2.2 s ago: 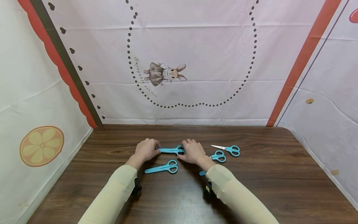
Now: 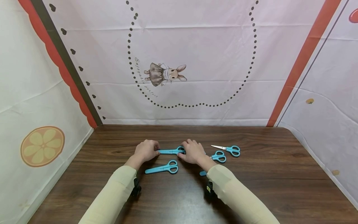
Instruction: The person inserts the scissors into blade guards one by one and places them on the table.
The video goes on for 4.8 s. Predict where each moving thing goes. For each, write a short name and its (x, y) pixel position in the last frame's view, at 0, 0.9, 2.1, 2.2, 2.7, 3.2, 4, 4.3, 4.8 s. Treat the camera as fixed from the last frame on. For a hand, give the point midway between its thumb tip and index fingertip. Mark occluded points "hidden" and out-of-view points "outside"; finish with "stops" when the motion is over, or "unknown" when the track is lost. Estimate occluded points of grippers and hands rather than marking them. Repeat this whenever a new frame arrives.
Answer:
left hand: (157, 152) (157, 150) (163, 152) (163, 152) (168, 154) (174, 156) (185, 158) (189, 158) (195, 160)
right hand: (177, 150) (179, 148) (186, 150) (187, 150) (193, 148) (200, 148) (209, 148) (211, 151) (213, 153)

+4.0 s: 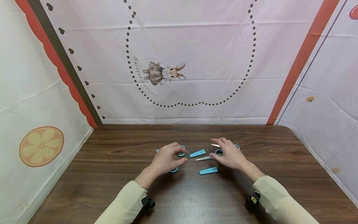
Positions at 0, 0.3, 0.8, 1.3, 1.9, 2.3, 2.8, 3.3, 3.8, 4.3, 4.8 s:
left hand: (185, 157) (188, 157) (194, 159) (200, 166) (201, 170) (202, 173) stops
right hand: (209, 147) (210, 150) (213, 152) (215, 154) stops

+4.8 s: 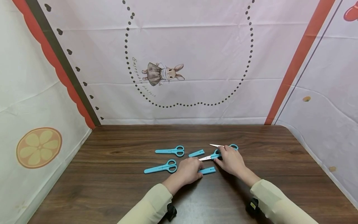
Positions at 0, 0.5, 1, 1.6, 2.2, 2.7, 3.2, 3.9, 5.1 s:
blue-handled scissors: (212, 157) (211, 157) (211, 158) (210, 156) (210, 155) (210, 156) (209, 155) (207, 154) (204, 154)
blue blade guard: (208, 170) (205, 169) (202, 166) (196, 162) (187, 158) (181, 156) (178, 156) stops
left hand: (201, 174) (198, 171) (196, 168) (190, 164) (181, 159) (173, 158) (171, 158) stops
right hand: (215, 155) (214, 155) (215, 156) (215, 155) (215, 155) (215, 156) (213, 155) (211, 153) (207, 152)

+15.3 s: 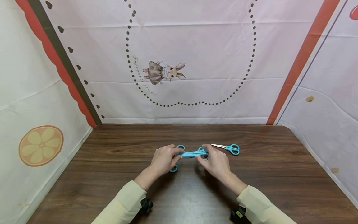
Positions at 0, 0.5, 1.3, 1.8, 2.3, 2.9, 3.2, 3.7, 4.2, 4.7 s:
blue-handled scissors: (196, 153) (196, 152) (196, 157) (196, 161) (197, 162) (199, 163) (201, 163) (203, 162) (206, 162) (207, 162)
blue blade guard: (187, 154) (187, 154) (187, 158) (186, 162) (186, 164) (189, 164) (190, 164) (193, 163) (196, 163) (197, 164)
left hand: (181, 156) (180, 156) (180, 160) (179, 164) (180, 165) (182, 166) (184, 166) (186, 166) (190, 165) (190, 165)
right hand: (198, 152) (197, 151) (198, 156) (198, 160) (200, 163) (202, 163) (203, 163) (206, 162) (209, 161) (210, 162)

